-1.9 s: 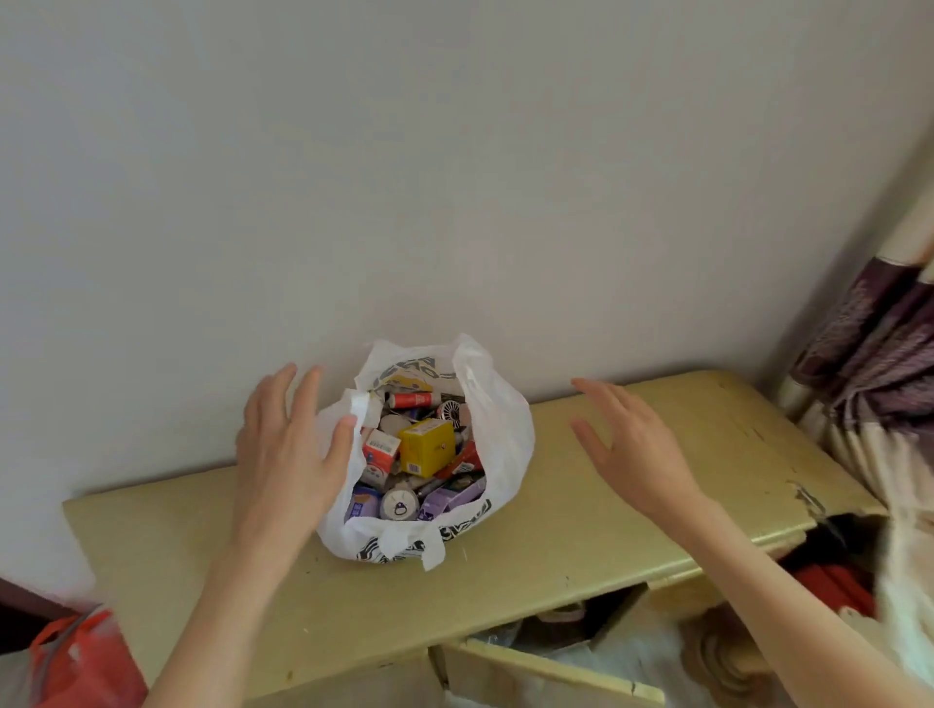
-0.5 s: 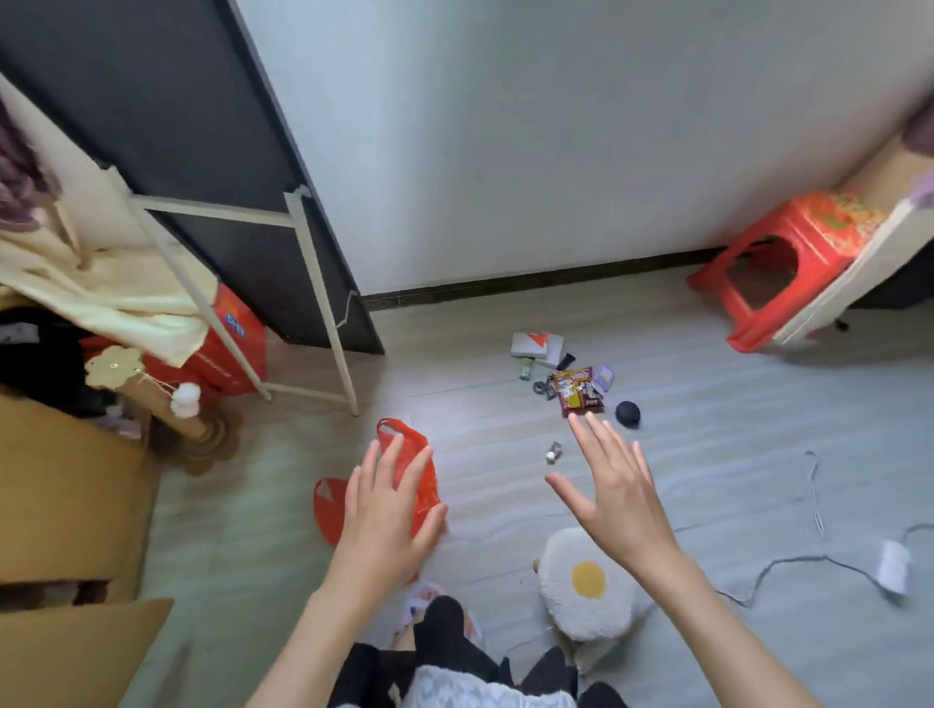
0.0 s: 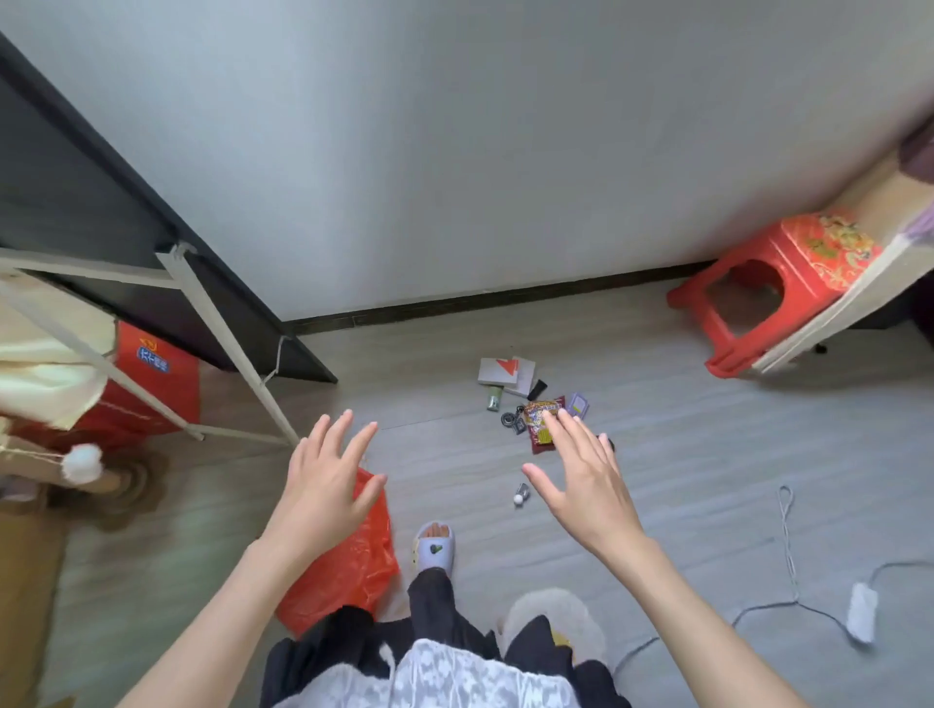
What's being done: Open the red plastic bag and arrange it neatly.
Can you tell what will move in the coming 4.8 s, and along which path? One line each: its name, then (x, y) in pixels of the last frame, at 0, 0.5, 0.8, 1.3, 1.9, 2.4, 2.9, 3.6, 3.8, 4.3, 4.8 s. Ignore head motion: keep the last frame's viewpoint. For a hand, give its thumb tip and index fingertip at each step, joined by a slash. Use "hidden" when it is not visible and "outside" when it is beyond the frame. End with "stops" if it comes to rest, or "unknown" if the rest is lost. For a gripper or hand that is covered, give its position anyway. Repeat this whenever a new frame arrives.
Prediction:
red plastic bag: (343, 566) (343, 566) (343, 566) (343, 566) (345, 568) (371, 518) (447, 488) (477, 496) (471, 496) (446, 508) (459, 510)
left hand: (381, 475)/(366, 436) (416, 441)/(396, 417) (402, 478)/(377, 467) (401, 523)/(381, 515) (346, 516)/(334, 513) (336, 475)/(336, 478) (421, 430)/(428, 434) (425, 445)/(427, 447) (430, 450)/(424, 443) (403, 449)/(406, 458) (411, 472)/(413, 477)
right hand: (526, 460)/(546, 405) (513, 382)/(516, 345) (476, 405)/(469, 380) (436, 484)/(432, 470) (374, 492)/(378, 482) (378, 459)/(384, 465) (432, 436)/(426, 422) (439, 435)/(435, 438) (434, 439)/(428, 440) (413, 472)/(420, 445) (449, 439)/(439, 443)

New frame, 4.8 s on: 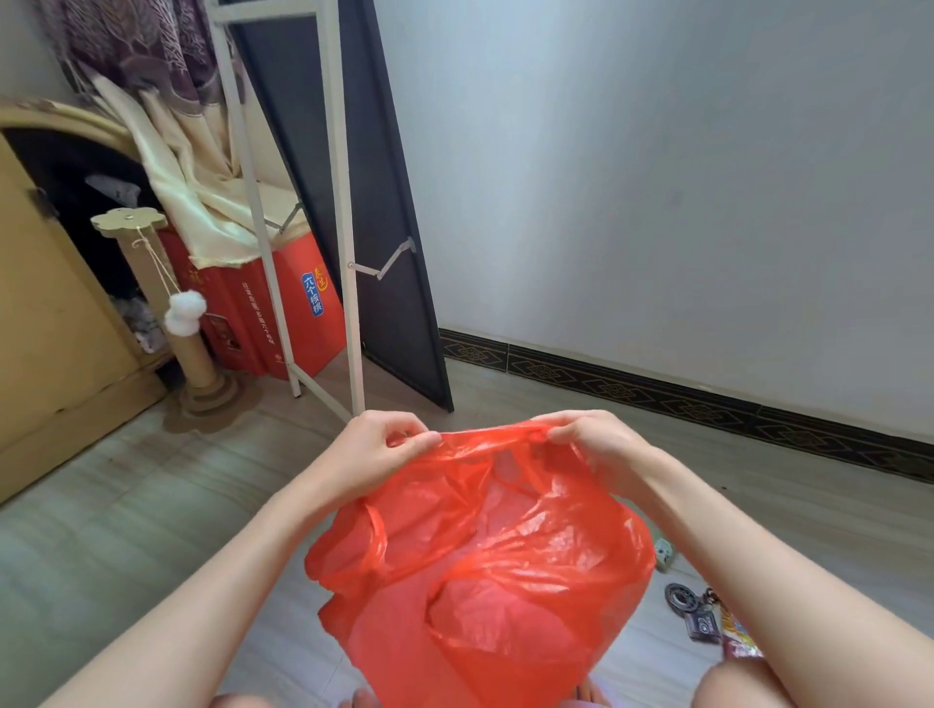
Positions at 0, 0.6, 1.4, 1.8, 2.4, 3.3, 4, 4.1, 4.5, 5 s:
red plastic bag: (482, 562) (458, 514) (454, 577) (438, 512) (429, 541) (376, 557) (455, 534) (456, 532) (496, 550) (441, 520)
left hand: (439, 433)/(437, 451) (386, 376)/(401, 404) (481, 439)/(481, 450) (388, 367)/(399, 399) (413, 400)/(409, 345) (375, 381)/(381, 398) (381, 396)/(394, 394) (384, 401)/(401, 399) (391, 383)/(406, 403) (365, 366)/(387, 374)
right hand: (545, 444)/(522, 429) (538, 438)/(531, 437) (505, 415)/(509, 408) (444, 444)/(487, 340) (522, 391)/(508, 395) (463, 509)/(475, 412) (518, 397)/(514, 409) (547, 380)/(543, 392) (555, 400)/(562, 402) (530, 426)/(527, 430)

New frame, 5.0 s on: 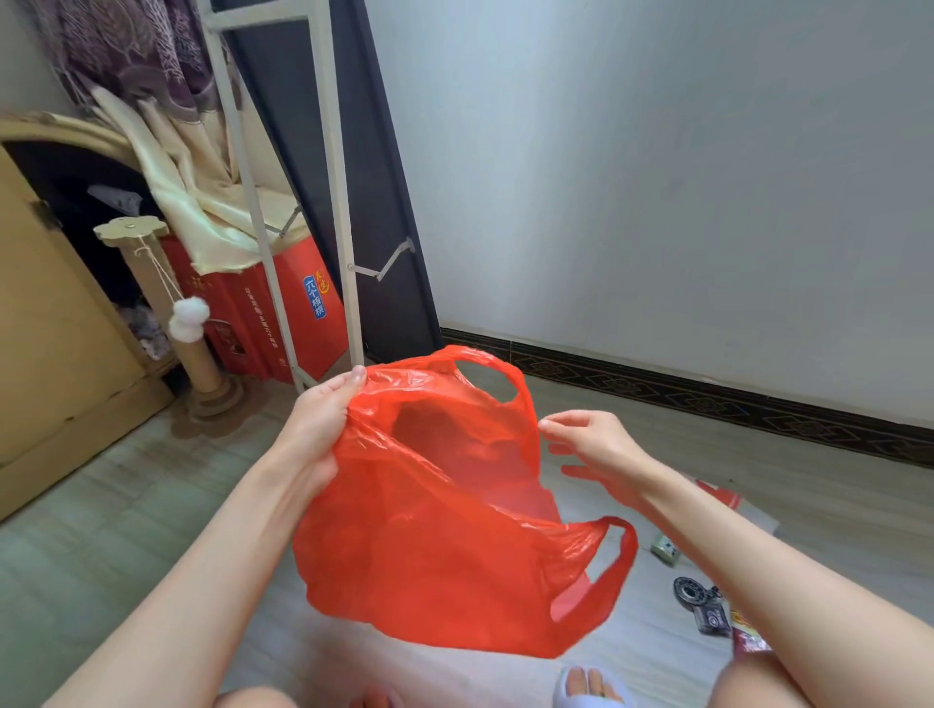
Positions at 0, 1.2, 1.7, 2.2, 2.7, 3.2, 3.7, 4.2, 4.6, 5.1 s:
red plastic bag: (445, 518) (509, 555) (474, 556) (441, 542) (480, 469) (486, 520) (435, 522) (500, 528) (505, 535) (432, 512)
left hand: (366, 367)/(388, 374) (530, 477)/(522, 415) (411, 375)/(420, 368) (389, 372)/(401, 380) (365, 376)/(381, 377) (437, 405)/(457, 407) (361, 398)/(377, 395) (432, 415)/(441, 367) (467, 403)/(475, 404) (399, 365)/(400, 407)
right hand: (532, 422)/(530, 427) (541, 367)/(535, 383) (509, 455)/(512, 458) (483, 475)/(504, 469) (568, 364)/(557, 382) (548, 418)/(545, 406) (581, 407)/(557, 392) (587, 342)/(593, 368) (552, 360)/(556, 376) (471, 432)/(506, 398)

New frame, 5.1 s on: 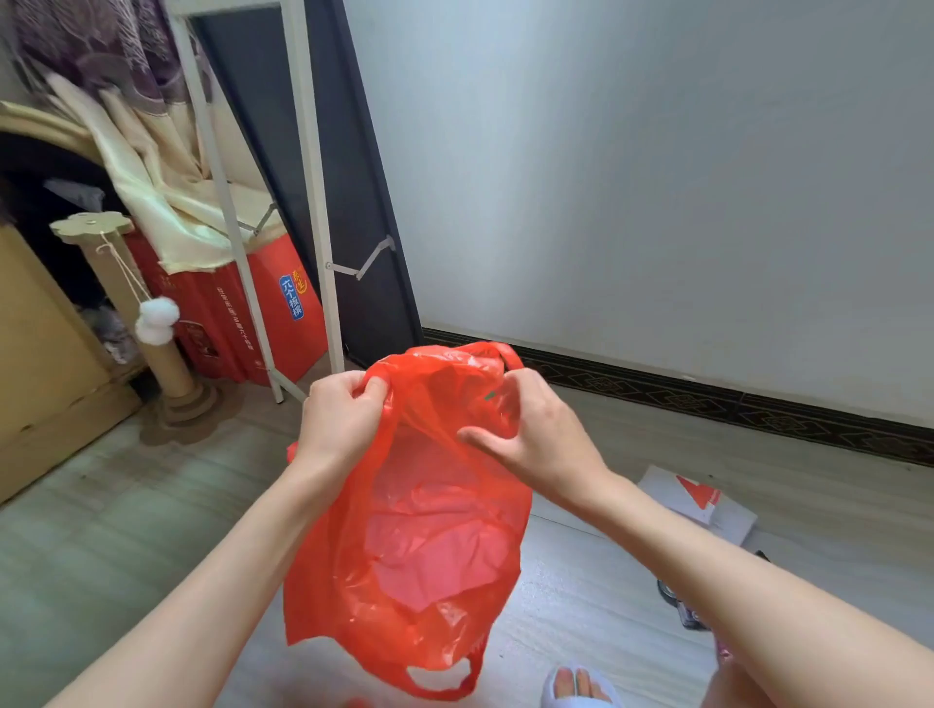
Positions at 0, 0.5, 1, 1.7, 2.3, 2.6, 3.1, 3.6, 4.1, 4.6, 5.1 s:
red plastic bag: (416, 518) (462, 550) (484, 585) (462, 531) (490, 519) (541, 573) (521, 569) (548, 545) (539, 546) (515, 538) (528, 530)
left hand: (380, 367)/(381, 410) (387, 391)/(364, 387) (455, 393)/(464, 396) (401, 363)/(420, 395) (425, 383)/(409, 353) (506, 415)/(501, 430) (495, 458)/(501, 481) (521, 491)/(529, 490) (529, 603)/(522, 586) (521, 541)/(541, 504) (509, 546)/(519, 498)
right hand: (456, 434)/(491, 399) (535, 376)/(530, 403) (556, 376)/(562, 385) (526, 393)/(528, 370) (565, 380)/(558, 387) (565, 404)/(569, 414) (582, 514)/(581, 500) (625, 482)/(620, 473) (622, 458)/(619, 448) (560, 488)/(559, 482) (584, 575)/(588, 539)

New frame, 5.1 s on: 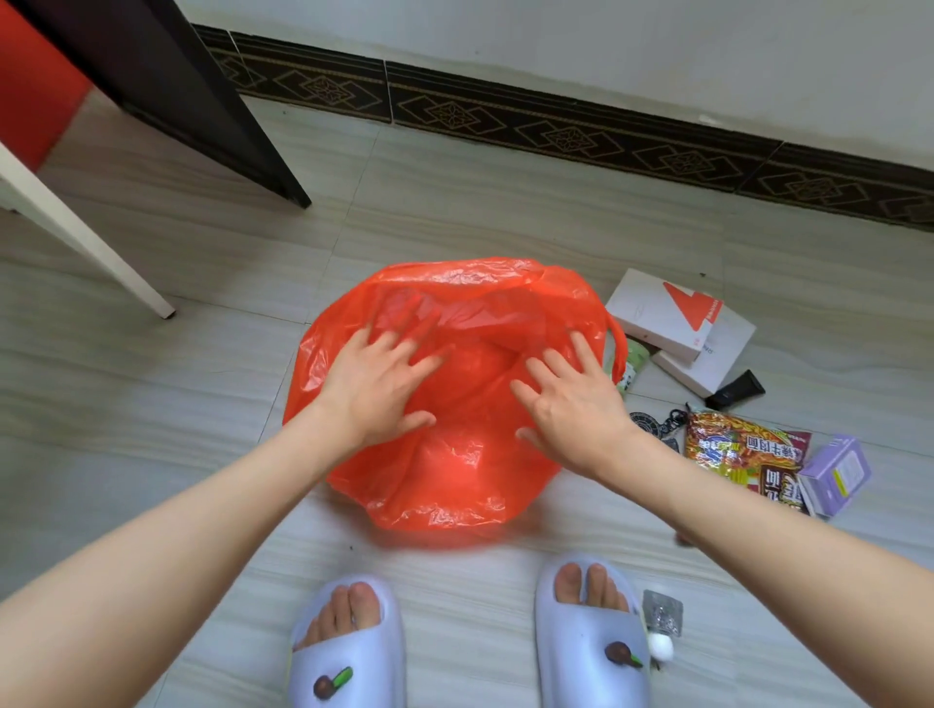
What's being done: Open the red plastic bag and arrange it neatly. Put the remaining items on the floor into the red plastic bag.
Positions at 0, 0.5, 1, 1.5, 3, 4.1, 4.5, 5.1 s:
round black lid: (881, 628) (881, 628) (879, 620) (877, 614) (486, 437) stops
small purple box: (835, 476) (835, 476) (835, 476) (835, 476) (835, 476) (839, 468) (729, 504) (497, 397)
small dark keychain gadget with ring: (657, 429) (657, 429) (657, 429) (657, 429) (657, 429) (656, 450) (603, 477) (437, 398)
left hand: (422, 430)/(435, 354) (556, 569)/(560, 481) (693, 636)/(718, 558) (597, 625)/(688, 618) (459, 497)/(449, 447) (648, 468)/(657, 438) (619, 485)/(607, 476) (448, 410)/(449, 400)
right hand: (533, 456)/(541, 405) (694, 559)/(717, 496) outside (835, 629)/(878, 558) (524, 493)/(521, 435) (821, 464)/(860, 468) (734, 537)/(739, 488) (497, 415)/(519, 392)

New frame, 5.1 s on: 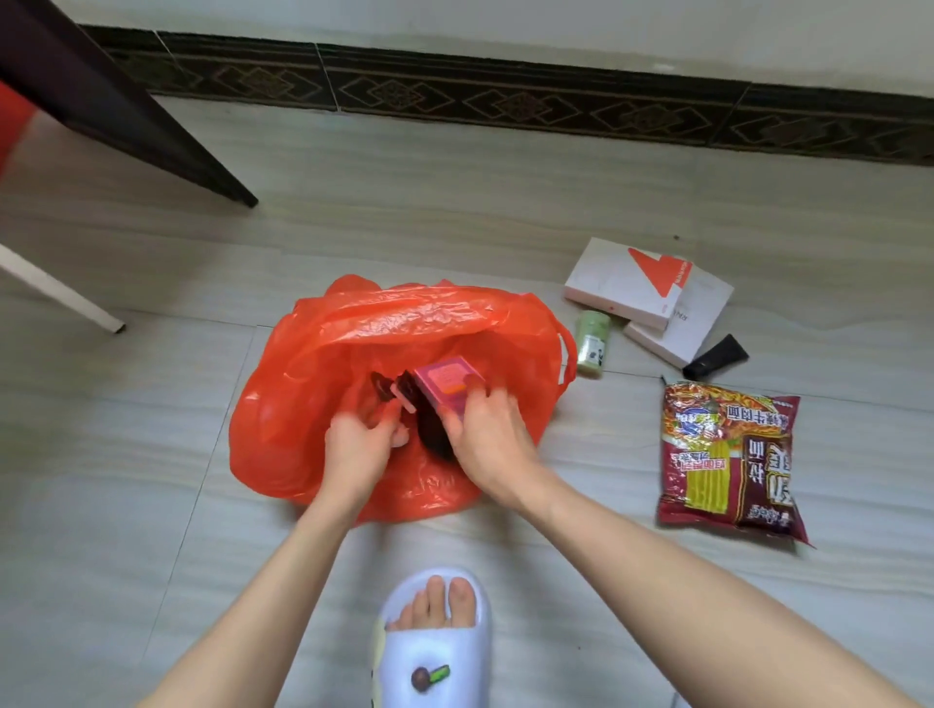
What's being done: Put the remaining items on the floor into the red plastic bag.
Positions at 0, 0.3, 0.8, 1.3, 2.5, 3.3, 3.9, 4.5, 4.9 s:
small green bottle: (591, 342) (591, 342) (591, 342) (599, 336) (351, 387) (398, 384) (398, 384) (398, 384) hidden
maroon instant noodle packet: (731, 461) (731, 461) (730, 461) (709, 459) (447, 393) (464, 385) stops
white box with orange triangle: (628, 282) (628, 282) (628, 282) (628, 282) (628, 282) (628, 282) (627, 282) (735, 297) (407, 439)
small black tube: (715, 358) (715, 358) (715, 358) (715, 358) (715, 358) (715, 358) (702, 368) (761, 364) (541, 438)
left hand: (393, 403)/(394, 393) (481, 496)/(475, 441) (607, 404)/(615, 349) (597, 371)/(599, 339) (353, 384)/(347, 386) (631, 401)/(630, 348) (643, 324)/(686, 259) (776, 353)/(738, 238) (464, 467)/(395, 395)
right hand: (443, 404)/(470, 379) (530, 490)/(528, 442) (781, 450)/(808, 456) (718, 456)/(752, 457) (457, 375)/(470, 376) (722, 386)/(736, 357) (722, 365)/(715, 333) (753, 364)/(761, 359) (534, 441)/(536, 421)

